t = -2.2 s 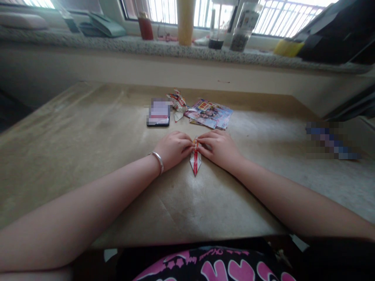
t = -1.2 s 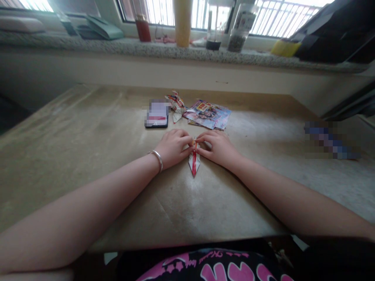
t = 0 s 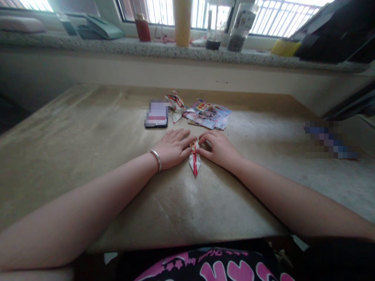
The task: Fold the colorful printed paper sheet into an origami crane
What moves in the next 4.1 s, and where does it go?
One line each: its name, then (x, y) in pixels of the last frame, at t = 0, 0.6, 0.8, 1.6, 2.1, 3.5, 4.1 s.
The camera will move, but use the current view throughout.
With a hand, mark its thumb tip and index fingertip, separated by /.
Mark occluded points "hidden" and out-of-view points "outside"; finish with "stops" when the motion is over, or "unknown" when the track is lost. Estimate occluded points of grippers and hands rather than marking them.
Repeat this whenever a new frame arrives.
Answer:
red and white folded paper: (195, 159) (197, 156) (196, 154) (196, 153) (195, 149) (196, 151) (197, 154)
left hand: (192, 148)/(195, 139) (191, 152)/(188, 146) (192, 152)/(193, 146) (192, 151)/(192, 153) (191, 149)/(192, 147) (188, 153)/(194, 153) (191, 157)/(195, 156)
right hand: (196, 150)/(200, 146) (195, 157)/(196, 150) (195, 158)/(197, 153) (196, 153)/(196, 150) (199, 150)/(200, 151) (201, 153)/(202, 155) (203, 158)/(199, 157)

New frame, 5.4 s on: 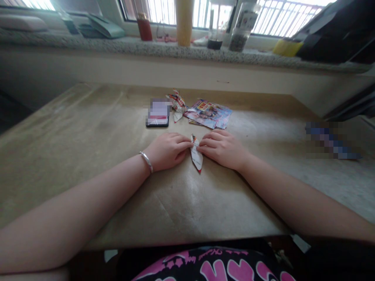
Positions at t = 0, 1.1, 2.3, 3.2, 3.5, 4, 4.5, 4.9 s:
red and white folded paper: (196, 155) (196, 151) (194, 148) stops
left hand: (187, 152)/(194, 147) (193, 156)/(191, 152) (191, 154)/(188, 153) (192, 150)/(186, 150) (189, 151)/(192, 151) (191, 152)/(195, 153) (193, 151)/(197, 149) (193, 151)/(195, 151)
right hand: (201, 153)/(197, 152) (201, 151)/(200, 154) (199, 154)/(197, 156) (197, 147)/(201, 151) (199, 147)/(202, 150) (199, 145)/(201, 148) (198, 144)/(197, 145) (198, 142)/(195, 143)

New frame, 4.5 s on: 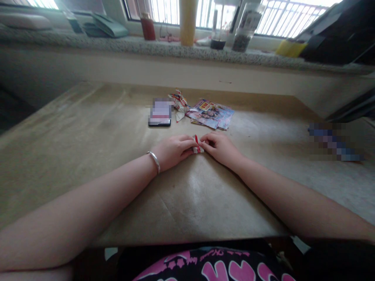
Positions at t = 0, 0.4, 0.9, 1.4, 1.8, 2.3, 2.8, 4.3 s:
left hand: (195, 151)/(199, 149) (196, 151)/(197, 151) (195, 151)/(197, 152) (195, 152)/(197, 151) (195, 152)/(195, 153) (190, 156)/(197, 156) (191, 155)/(196, 154) (190, 150)/(185, 151)
right hand: (200, 144)/(199, 145) (200, 142)/(197, 143) (200, 144)/(199, 142) (199, 146)/(195, 142) (199, 148)/(199, 145) (201, 148)/(201, 147) (200, 148)/(201, 150) (201, 149)/(202, 152)

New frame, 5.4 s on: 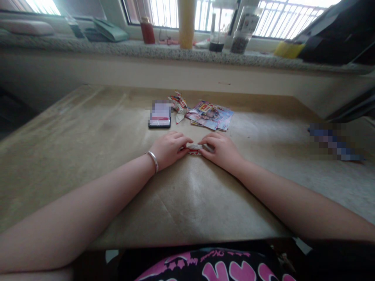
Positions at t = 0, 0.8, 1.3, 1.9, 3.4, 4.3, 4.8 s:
left hand: (188, 149)/(191, 144) (191, 151)/(190, 152) (194, 151)/(189, 154) (188, 149)/(186, 152) (196, 153)/(194, 154) (193, 150)/(196, 151) (193, 153)/(198, 155)
right hand: (200, 150)/(199, 146) (197, 154)/(200, 152) (196, 152)/(201, 153) (198, 151)/(202, 153) (203, 152)/(203, 152) (203, 148)/(203, 153) (203, 150)/(200, 153)

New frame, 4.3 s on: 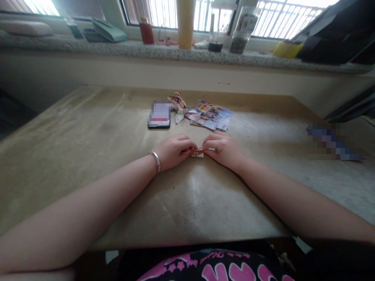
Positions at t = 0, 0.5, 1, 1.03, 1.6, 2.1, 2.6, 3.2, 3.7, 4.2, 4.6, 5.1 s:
red and white folded paper: (198, 153) (198, 152) (198, 154) (198, 154) (196, 151) (193, 149) (188, 146) (187, 148) (186, 149) (189, 141) (190, 137) (190, 136)
left hand: (193, 151)/(196, 152) (192, 153)/(198, 156) (192, 156)/(199, 157) (192, 156)/(199, 156) (191, 156)/(193, 153) (190, 148)/(189, 149) (190, 143)/(187, 146) (189, 138)/(186, 145) (190, 137)/(186, 145) (193, 144)/(191, 143) (189, 143)/(184, 149) (189, 144)/(186, 146)
right hand: (203, 149)/(202, 153) (203, 150)/(199, 153) (200, 160)/(201, 157) (200, 160)/(201, 157) (204, 152)/(204, 153) (202, 156)/(198, 153) (189, 150)/(189, 155) (189, 151)/(190, 156) (189, 149)/(192, 155) (191, 145)/(195, 152) (190, 145)/(194, 149) (191, 143)/(193, 141)

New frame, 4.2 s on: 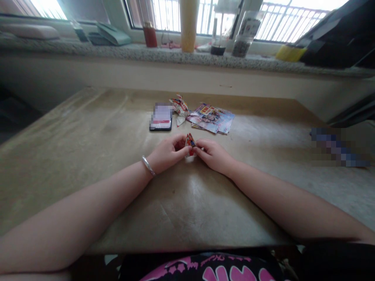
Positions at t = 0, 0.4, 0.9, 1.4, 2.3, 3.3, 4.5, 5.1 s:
red and white folded paper: (190, 145) (191, 141) (192, 140) (191, 141) (191, 146) (194, 155) (191, 152) (188, 150)
left hand: (194, 148)/(192, 147) (191, 147)/(186, 152) (190, 148)/(188, 150) (191, 146)/(190, 150) (193, 146)/(189, 147) (195, 156)/(192, 155) (196, 152)/(192, 153) (193, 150)/(186, 153)
right hand: (193, 149)/(196, 156) (192, 149)/(195, 153) (192, 147)/(194, 144) (192, 150)/(191, 147) (193, 149)/(192, 146) (195, 153)/(197, 151) stops

